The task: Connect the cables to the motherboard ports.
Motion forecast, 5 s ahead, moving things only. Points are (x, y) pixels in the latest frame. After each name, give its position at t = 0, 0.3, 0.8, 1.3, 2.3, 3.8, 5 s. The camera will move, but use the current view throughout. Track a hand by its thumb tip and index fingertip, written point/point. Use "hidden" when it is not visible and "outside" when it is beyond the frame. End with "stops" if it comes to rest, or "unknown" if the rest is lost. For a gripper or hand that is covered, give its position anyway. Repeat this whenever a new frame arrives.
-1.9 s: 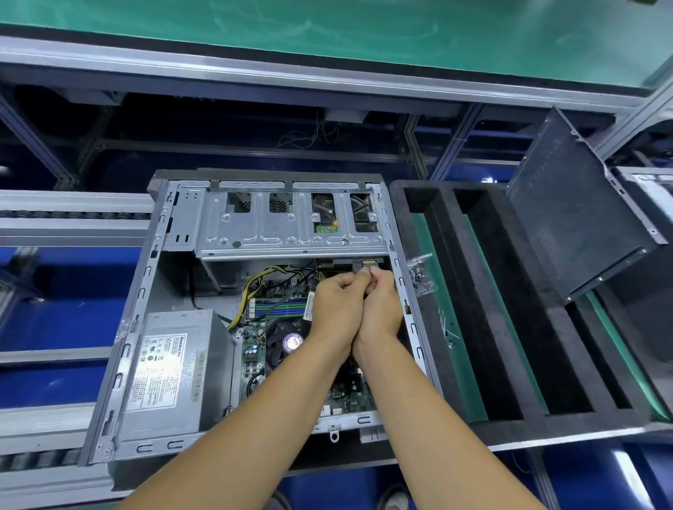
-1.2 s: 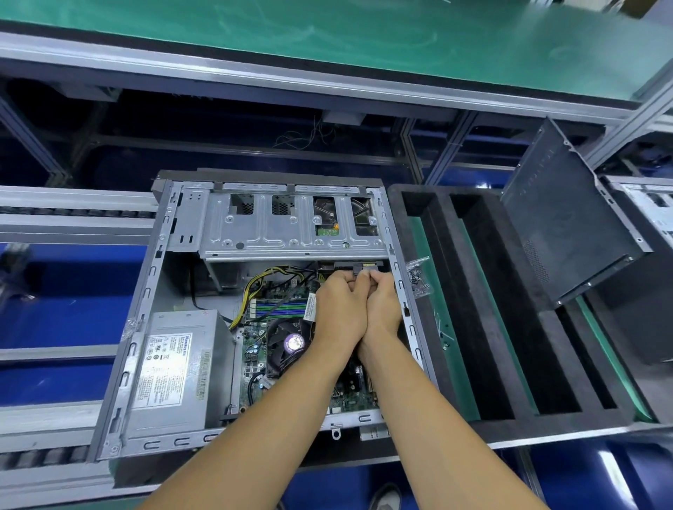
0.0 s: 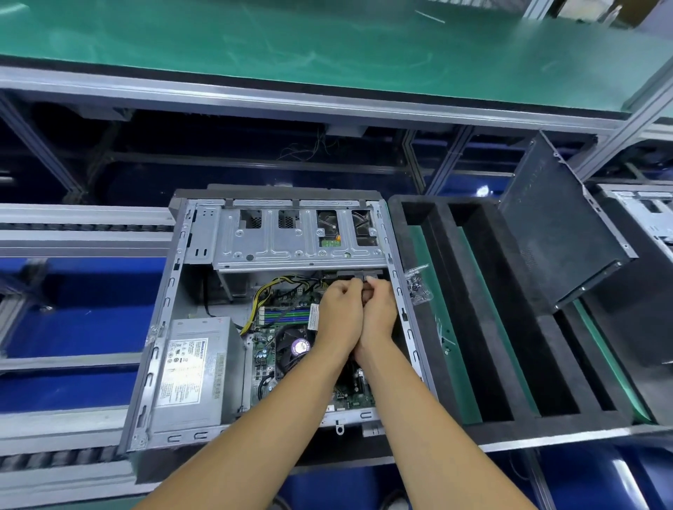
black cable bundle: (364, 286) (345, 295) (327, 323) (295, 297) (272, 287) (320, 316) (334, 303)
left hand: (359, 286)/(369, 297) (344, 292)/(334, 291) (300, 352)/(298, 331) (271, 303)/(295, 282) (250, 269)/(249, 266) (321, 338)/(318, 302) (313, 344)/(342, 314)
right hand: (363, 283)/(355, 290) (359, 278)/(347, 290) (361, 272)/(348, 287) (306, 297)/(294, 298) (316, 325)/(310, 328) (342, 323)/(317, 299) (356, 281)/(322, 303)

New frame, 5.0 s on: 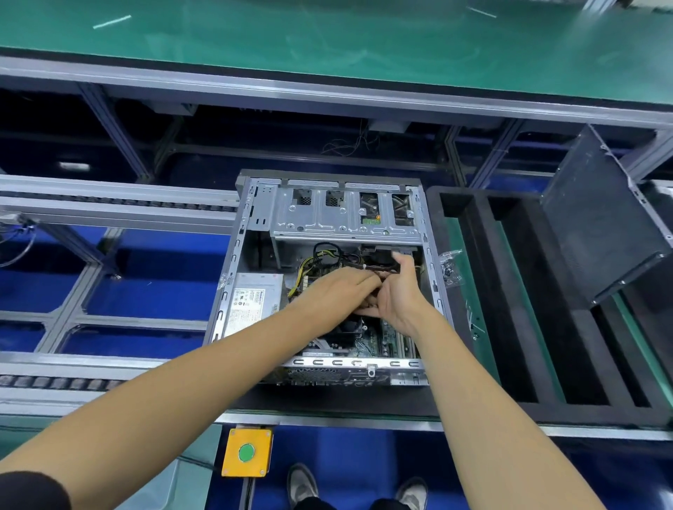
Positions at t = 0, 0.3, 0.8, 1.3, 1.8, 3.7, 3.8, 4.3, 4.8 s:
black cable bundle: (370, 273) (369, 267) (369, 273) (379, 279) (380, 277) (377, 285) stops
left hand: (349, 308)/(377, 282) (354, 291)/(365, 289) (376, 304)/(382, 298) (417, 269)/(421, 286) (410, 314)/(404, 304) (401, 311)/(401, 307) (401, 311)/(402, 306) (412, 315)/(407, 300) (406, 318)/(404, 307)
right hand: (391, 255)/(359, 275) (379, 254)/(347, 279) (398, 218)/(399, 238) (408, 223)/(406, 237) stops

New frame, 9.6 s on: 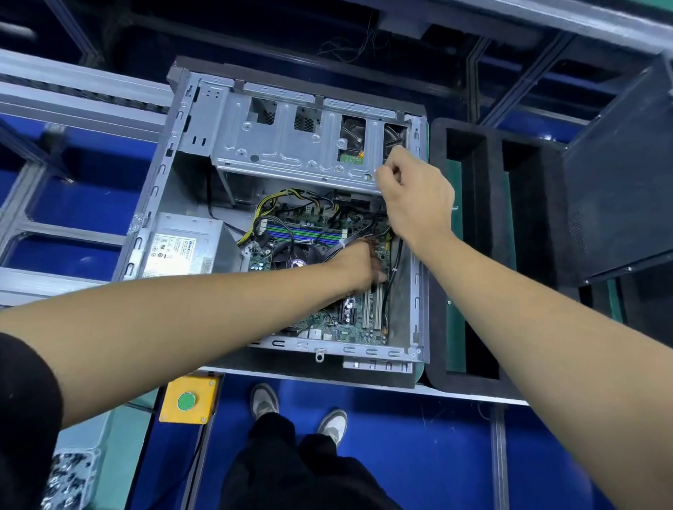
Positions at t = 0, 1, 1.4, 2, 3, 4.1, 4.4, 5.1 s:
black cable bundle: (345, 241) (346, 240) (345, 241) (345, 242) (344, 242) (335, 231) (335, 230) (339, 234)
left hand: (385, 276)/(378, 268) (369, 268)/(375, 271) (352, 274)/(375, 275) (370, 278)/(371, 278) (357, 272)/(375, 271) (346, 243)/(353, 234) (369, 237)/(362, 233) (389, 239)/(377, 234)

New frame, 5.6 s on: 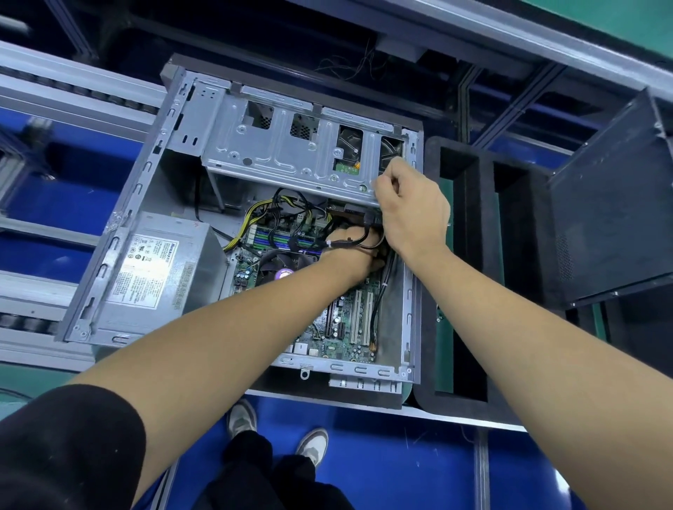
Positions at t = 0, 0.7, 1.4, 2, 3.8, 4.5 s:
left hand: (382, 256)/(373, 237) (380, 255)/(371, 250) (375, 254)/(372, 241) (376, 258)/(370, 244) (374, 264)/(366, 250) (380, 250)/(372, 253)

